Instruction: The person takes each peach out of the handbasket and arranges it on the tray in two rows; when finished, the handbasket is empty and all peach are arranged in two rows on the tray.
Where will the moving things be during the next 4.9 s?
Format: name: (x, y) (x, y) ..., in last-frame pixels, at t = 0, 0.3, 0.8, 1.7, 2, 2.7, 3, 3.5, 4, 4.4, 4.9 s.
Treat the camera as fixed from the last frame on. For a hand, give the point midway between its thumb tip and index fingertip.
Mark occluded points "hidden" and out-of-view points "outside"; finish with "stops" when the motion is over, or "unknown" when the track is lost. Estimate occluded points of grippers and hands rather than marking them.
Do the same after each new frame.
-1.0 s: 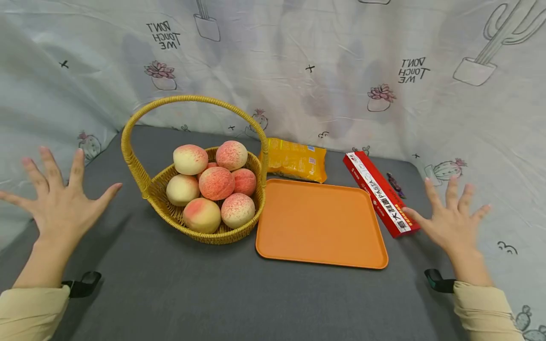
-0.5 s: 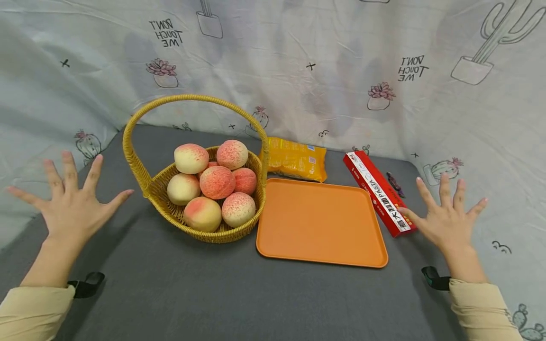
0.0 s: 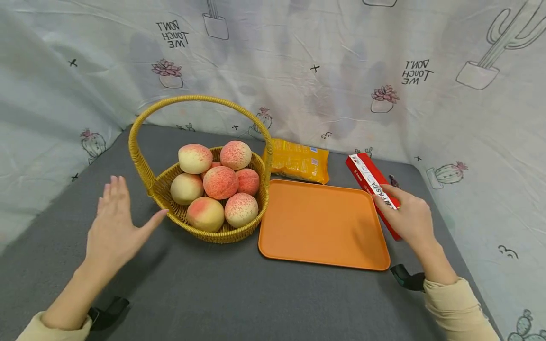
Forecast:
red-pink peach: (220, 183) (220, 183) (220, 183) (222, 182) (225, 178) (261, 181) (287, 175) (296, 174) (284, 182) (280, 180) (279, 180)
left hand: (136, 194) (169, 211) stops
right hand: (377, 192) (317, 190) (237, 178) (218, 179) (222, 176) (260, 181) (287, 174) (294, 172) (280, 182) (275, 182) (275, 180)

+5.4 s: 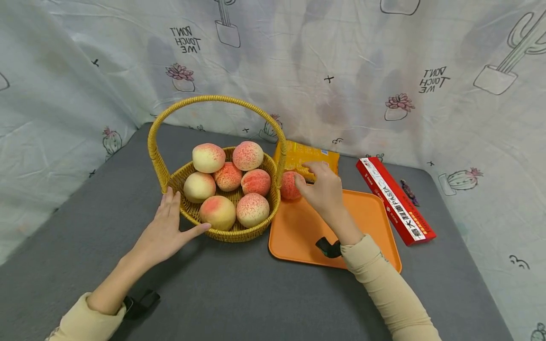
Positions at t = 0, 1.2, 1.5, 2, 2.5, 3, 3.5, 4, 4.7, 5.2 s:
speckled pink and cream peach: (253, 210) (250, 205) (255, 194) (271, 185) (292, 183) (326, 169) (327, 177) (324, 187) (319, 187) (319, 187)
right hand: (294, 171) (243, 204) (248, 192) (268, 185) (293, 184) (328, 170) (328, 176) (323, 186) (316, 186) (314, 185)

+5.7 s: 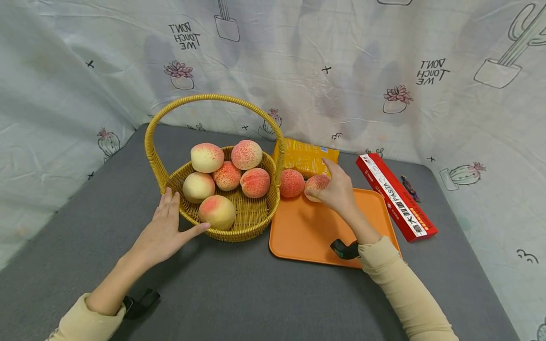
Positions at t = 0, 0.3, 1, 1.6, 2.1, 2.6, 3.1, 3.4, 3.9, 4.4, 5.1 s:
yellow peach with red blush: (217, 213) (217, 213) (217, 213) (218, 206) (223, 198) (242, 190) (273, 179) (295, 169) (320, 169) (327, 176) (332, 181)
right hand: (311, 174) (288, 176) (216, 205) (216, 208) (220, 200) (241, 192) (275, 182) (298, 172) (323, 172) (329, 179) (333, 182)

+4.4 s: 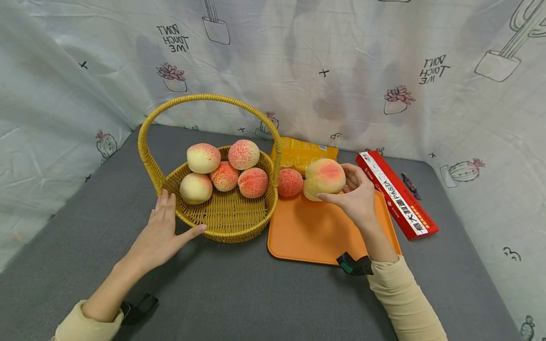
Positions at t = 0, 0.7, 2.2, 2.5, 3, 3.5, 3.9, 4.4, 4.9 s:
yellow peach with red blush: (325, 178) (330, 182) (345, 195) stops
speckled pink peach: (243, 154) (243, 154) (243, 154) (243, 154) (243, 154) (243, 154) (242, 155) (243, 156) (230, 163)
right hand: (328, 180) (332, 183) (346, 181) (317, 172) (249, 183) (231, 152) (238, 148) (239, 150) (227, 157)

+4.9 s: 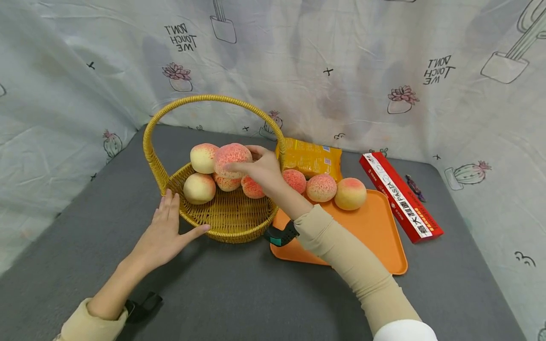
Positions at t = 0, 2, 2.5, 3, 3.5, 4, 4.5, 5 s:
speckled pink peach: (233, 161) (384, 200) (380, 200) (379, 195) stops
right hand: (231, 156) (388, 199) (384, 199) (346, 177) (261, 189) (242, 183) (243, 189) (251, 184)

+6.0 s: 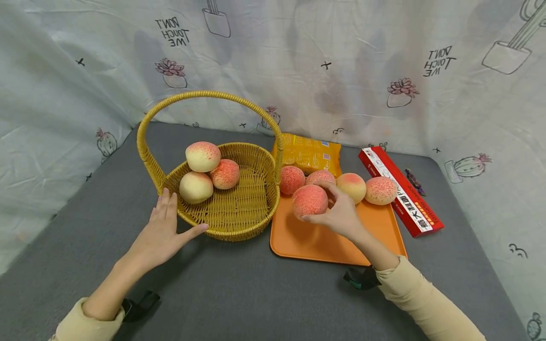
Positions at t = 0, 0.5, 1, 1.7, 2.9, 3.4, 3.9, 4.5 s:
red-pink peach: (310, 203) (295, 218) (294, 218) (287, 222) stops
pale cream peach with pink top: (203, 156) (203, 156) (203, 156) (203, 156) (200, 158) (204, 160) (216, 169) (273, 191)
right hand: (305, 201) (289, 219) (296, 215) (283, 195) (199, 151) (202, 155) (215, 165) (280, 187)

